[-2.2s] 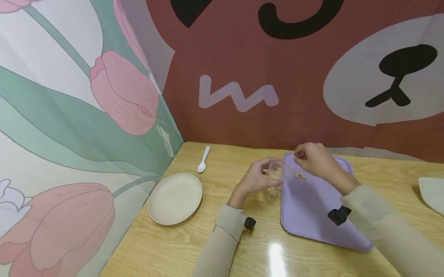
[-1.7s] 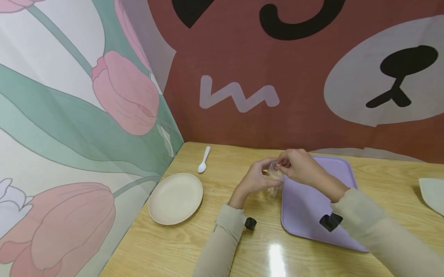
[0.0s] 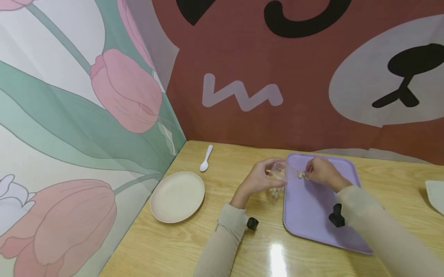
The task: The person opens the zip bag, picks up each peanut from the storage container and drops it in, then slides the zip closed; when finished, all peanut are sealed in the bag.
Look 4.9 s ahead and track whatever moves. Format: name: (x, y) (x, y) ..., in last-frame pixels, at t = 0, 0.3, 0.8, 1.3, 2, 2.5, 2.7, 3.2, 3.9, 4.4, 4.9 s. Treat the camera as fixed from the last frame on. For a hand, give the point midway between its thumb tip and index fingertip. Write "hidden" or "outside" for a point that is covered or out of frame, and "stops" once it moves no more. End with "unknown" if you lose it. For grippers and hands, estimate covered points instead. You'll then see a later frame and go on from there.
peanut: (304, 175) (305, 175) (305, 167) (290, 152) (279, 165) hidden hidden hidden hidden hidden hidden
peanut: (300, 175) (300, 175) (300, 175) (300, 175) (300, 175) (300, 175) (300, 175) (300, 175) (298, 174) (297, 174) (302, 154)
right hand: (308, 174) (308, 177) (308, 170) (293, 155) (281, 168) (280, 168) (285, 163) (305, 166) (303, 176) (303, 176) (303, 156)

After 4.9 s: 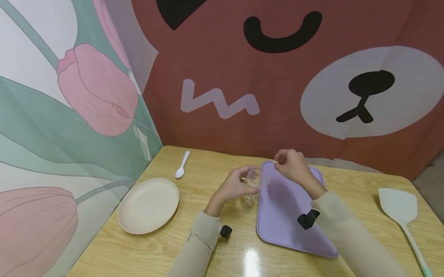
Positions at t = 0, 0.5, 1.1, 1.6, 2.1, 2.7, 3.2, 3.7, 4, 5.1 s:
clear zip bag: (253, 187) (251, 188) (251, 188) (253, 183) (256, 175) (270, 178) (277, 180) (270, 185) (273, 185) (280, 187)
peanut: (275, 162) (256, 170) hidden hidden hidden hidden hidden hidden hidden hidden
left hand: (262, 180) (261, 178) (262, 179) (261, 174) (262, 167) (262, 167) (262, 166) (268, 170) (268, 169) (271, 173)
right hand: (277, 164) (259, 172) (256, 176) (264, 188) (266, 175) (291, 172) (297, 171) (282, 172) (272, 173) (281, 176)

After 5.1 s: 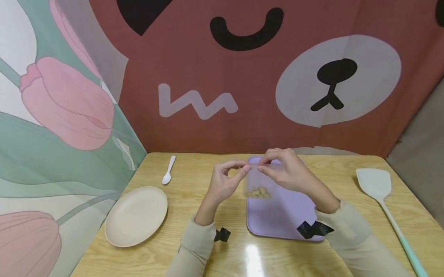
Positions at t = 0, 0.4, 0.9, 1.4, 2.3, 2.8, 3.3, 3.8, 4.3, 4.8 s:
clear zip bag: (260, 181) (260, 180) (257, 179) (257, 179) (256, 181) (258, 182) (259, 180) (256, 181) (225, 207) (225, 197)
left hand: (251, 168) (250, 167) (248, 165) (247, 165) (251, 167) (252, 168) (245, 165) (240, 168) (212, 192) (215, 179)
right hand: (260, 170) (263, 169) (268, 168) (272, 168) (264, 169) (256, 171) (276, 170) (275, 172) (243, 194) (240, 180)

